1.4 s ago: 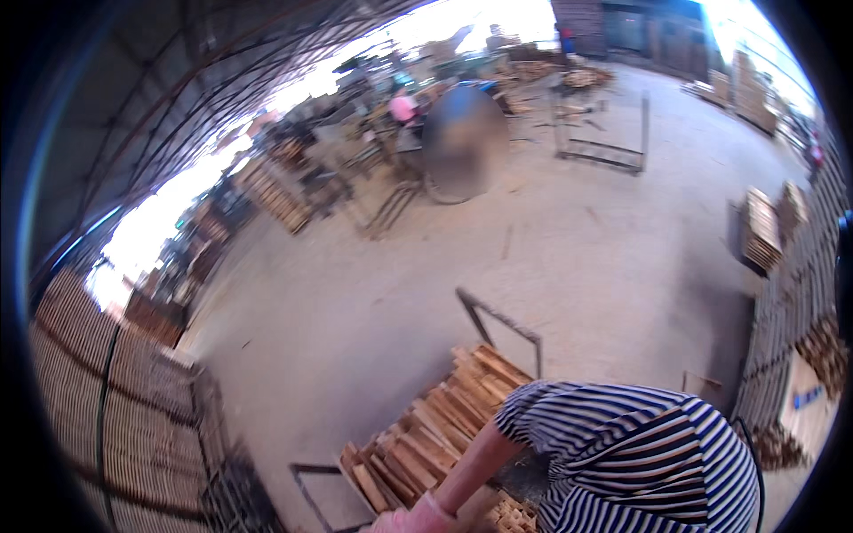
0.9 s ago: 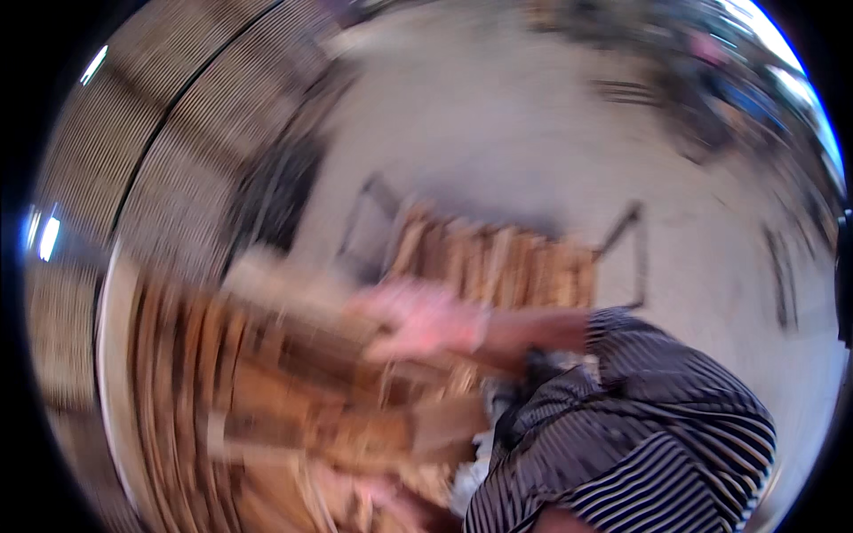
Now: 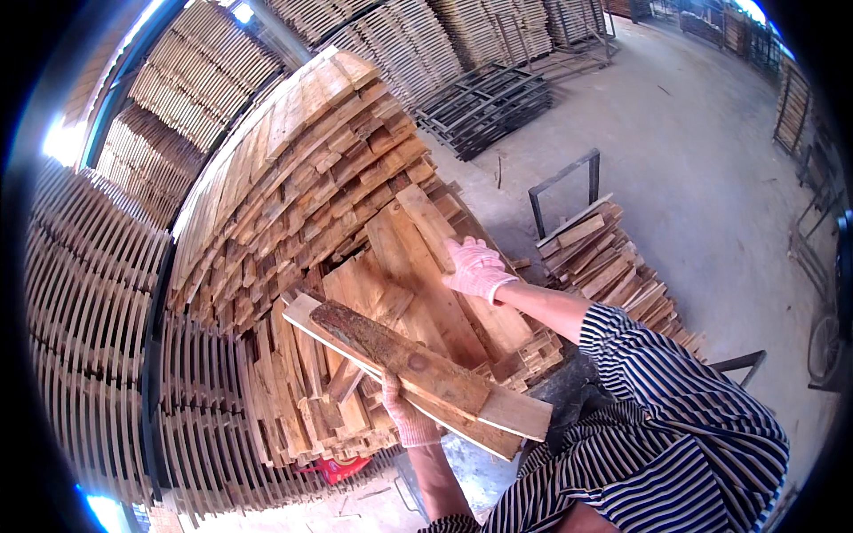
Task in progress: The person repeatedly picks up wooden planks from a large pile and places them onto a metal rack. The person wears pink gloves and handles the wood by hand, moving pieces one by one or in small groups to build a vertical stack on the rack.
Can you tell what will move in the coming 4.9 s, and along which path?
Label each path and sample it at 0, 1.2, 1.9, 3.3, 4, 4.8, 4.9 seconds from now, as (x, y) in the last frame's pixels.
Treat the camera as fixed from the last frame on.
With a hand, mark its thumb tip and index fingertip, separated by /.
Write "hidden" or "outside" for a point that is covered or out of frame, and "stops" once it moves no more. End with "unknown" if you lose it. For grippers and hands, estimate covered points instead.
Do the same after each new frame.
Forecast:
pale flat plank: (464, 269) hidden (457, 247) stops
bark-faced plank with knot: (403, 360) (473, 253) (443, 253) stops
long pale plank: (424, 377) (454, 314) (429, 327) (376, 337) (321, 307) (322, 295) (320, 295)
tan wooden plank: (440, 416) (470, 357) (439, 367) (398, 300) hidden hidden hidden
short dark bark plank: hidden hidden (390, 261) (428, 272) (325, 292) (322, 280) (319, 279)
pair of short tan planks: hidden (301, 349) (301, 349) (301, 349) (306, 349) (329, 347) (330, 347)
left hand: (386, 381)/(395, 353) (425, 306)/(448, 292) (372, 314)/(395, 294) (363, 328)/(391, 317) (322, 339)/(280, 333) (318, 323)/(306, 318) (319, 322)/(306, 317)
right hand: (445, 283)/(451, 246) (460, 248)/(466, 230) (418, 288)/(418, 256) (430, 302)/(431, 261) (347, 320)/(329, 270) (355, 298)/(324, 258) (354, 297)/(322, 259)

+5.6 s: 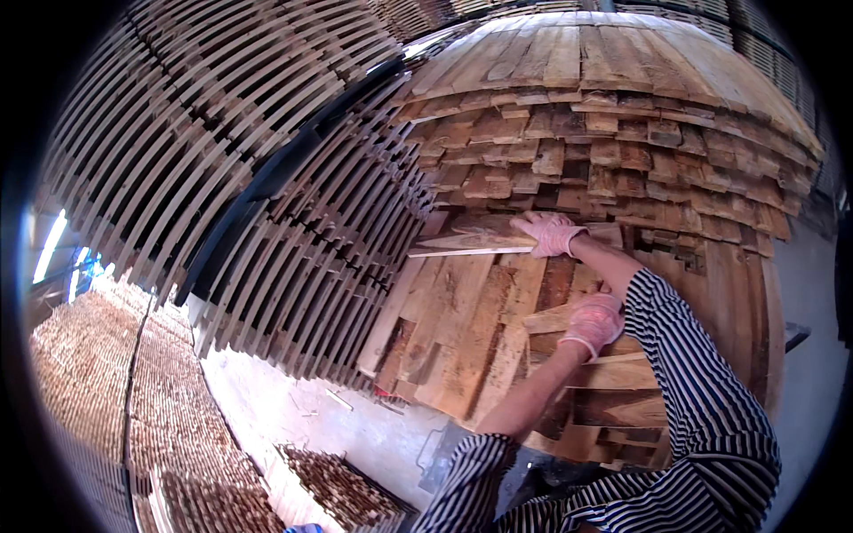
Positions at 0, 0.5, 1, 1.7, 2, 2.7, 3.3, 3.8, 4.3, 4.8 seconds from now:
short dark bark plank: (513, 229) (489, 299) (489, 299) hidden hidden hidden hidden hidden hidden hidden
pair of short tan planks: (586, 344) (590, 349) (568, 354) hidden hidden hidden hidden hidden hidden hidden
bunch of bark-edged planks: hidden hidden hidden hidden hidden hidden hidden hidden (708, 482) (682, 513)
left hand: (629, 318)/(621, 285) (634, 313)/(626, 305) (614, 329)/(614, 317) (643, 348)/(650, 323) (769, 411)/(790, 384) (694, 530)/(696, 519) (685, 509)/(686, 501) (686, 505)/(688, 500) (705, 486)/(703, 486) (691, 522)/(692, 513)
right hand: (539, 253)/(515, 214) (506, 288)/(495, 263) (512, 253)/(502, 234) (713, 463)/(729, 447) (707, 511)/(701, 512) outside outside outside (674, 526)/outside (674, 530)/(673, 530)

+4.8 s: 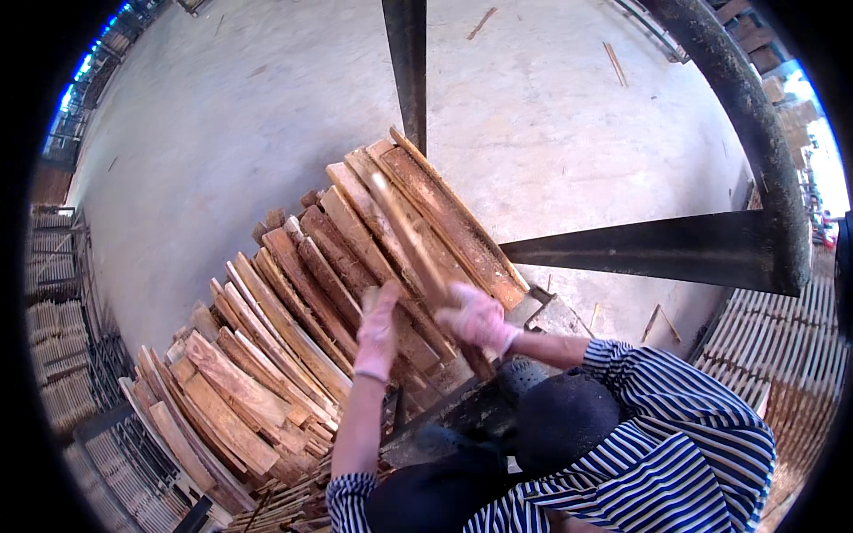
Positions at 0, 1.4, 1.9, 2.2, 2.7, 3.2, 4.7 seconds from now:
bunch of bark-edged planks: (400, 340) (380, 335) (351, 358) (345, 359) (359, 323) (429, 414) hidden
reddish bark slab: hidden (445, 226) (450, 211) (433, 214) (437, 210) (431, 404) hidden
left hand: (388, 295)/(375, 292) (364, 317)/(383, 315) (344, 360)/(363, 353) (344, 367)/(363, 359) (349, 330)/(364, 323) (391, 343)/(416, 347) unknown
right hand: (439, 315)/(437, 299) (416, 299)/(420, 272) (465, 246)/(467, 213) (457, 258)/(458, 224) (442, 245)/(444, 203) (399, 377)/(427, 352) unknown

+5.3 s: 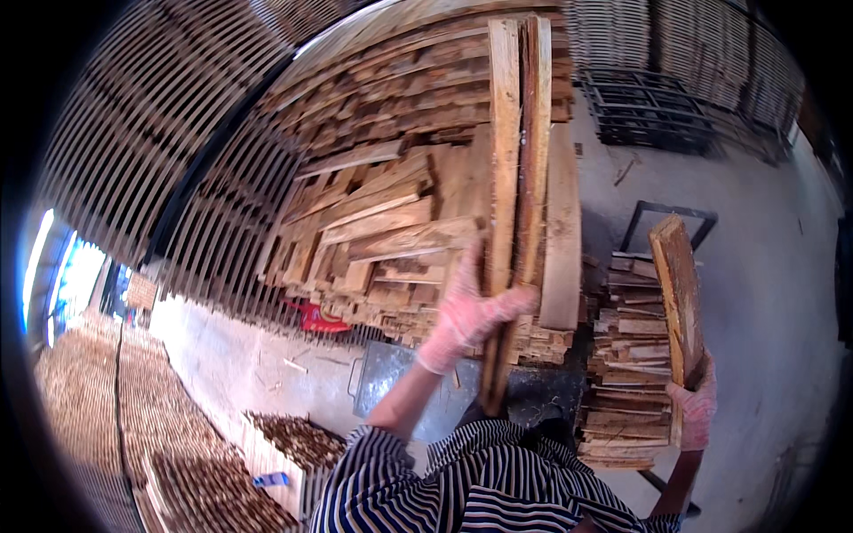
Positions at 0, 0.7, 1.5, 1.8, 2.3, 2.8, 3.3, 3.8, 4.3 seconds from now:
bunch of bark-edged planks: (513, 213) (267, 247) (279, 280) (288, 280) (312, 262) (306, 264) (309, 259) (305, 259) (307, 250)
reddish bark slab: (682, 320) (443, 292) (395, 251) (400, 223) (467, 274) (461, 272) stops
left hand: (537, 299)/(494, 236) (281, 285)/(265, 264) (267, 313)/(256, 285) (279, 299)/(278, 267) (297, 281)/(307, 246) (292, 275)/(303, 250) (287, 274)/(300, 247) (288, 271)/(297, 248) (301, 239)/(316, 210)
right hand: (673, 388)/(702, 349) (469, 314)/(461, 262) (403, 274)/(399, 225) (416, 241)/(407, 195) (482, 289)/(480, 244) (478, 289)/(468, 242) (481, 276)/(470, 233) (454, 277)/(452, 235) (434, 258)/(441, 205)

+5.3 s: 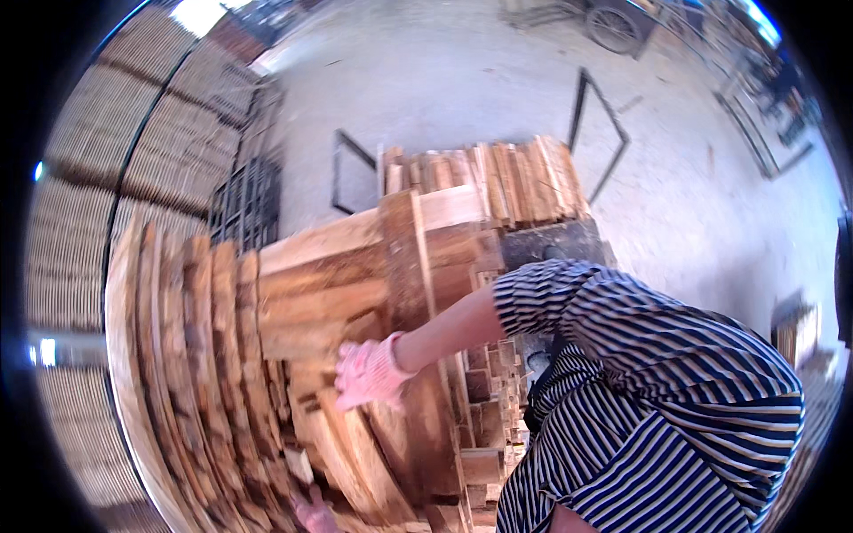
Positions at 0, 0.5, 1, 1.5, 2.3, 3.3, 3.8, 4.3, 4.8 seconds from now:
left hand: (315, 489)/(292, 481) (350, 350)/(316, 338) (525, 193)/(515, 192) (531, 208)/(543, 224) (537, 212)/(548, 212) (552, 196)/(549, 200) (534, 219)/(516, 226) (541, 193)/(546, 200) (564, 189)/(566, 199)
right hand: (405, 411)/(358, 404) (390, 380)/(358, 350) (521, 180)/(519, 168) (574, 205)/(579, 209) (533, 191)/(544, 195) (545, 188)/(557, 183) (548, 177)/(546, 187) (541, 178)/(548, 190) (552, 185)/(552, 196)

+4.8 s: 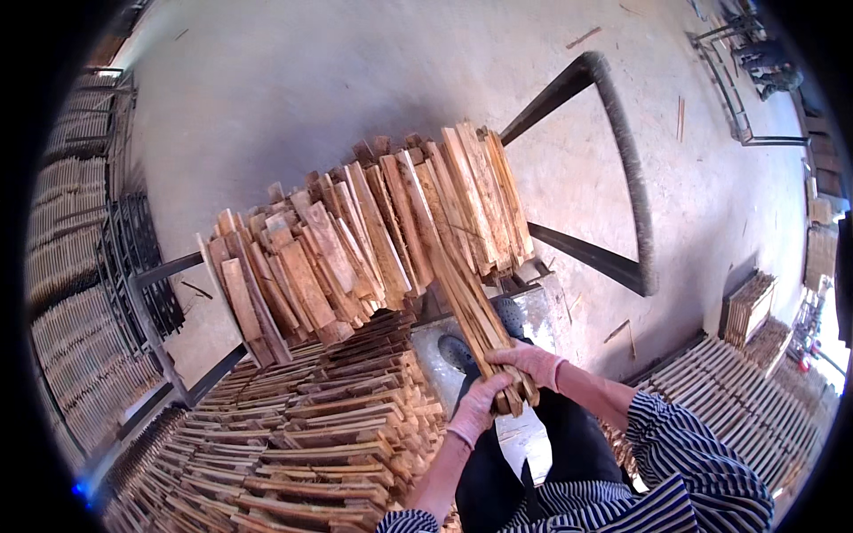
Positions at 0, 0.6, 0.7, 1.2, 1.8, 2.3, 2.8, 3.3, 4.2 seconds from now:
bundle of narrow planks: (467, 320) (327, 479) outside hidden hidden hidden outside outside outside
bundle of bark-faced planks: (489, 317) (350, 405) (219, 482) hidden hidden hidden outside outside outside
left hand: (510, 375)/(511, 370) (400, 532)/(395, 433) outside unknown
right hand: (487, 356)/(485, 349) outside/(496, 444) outside unknown

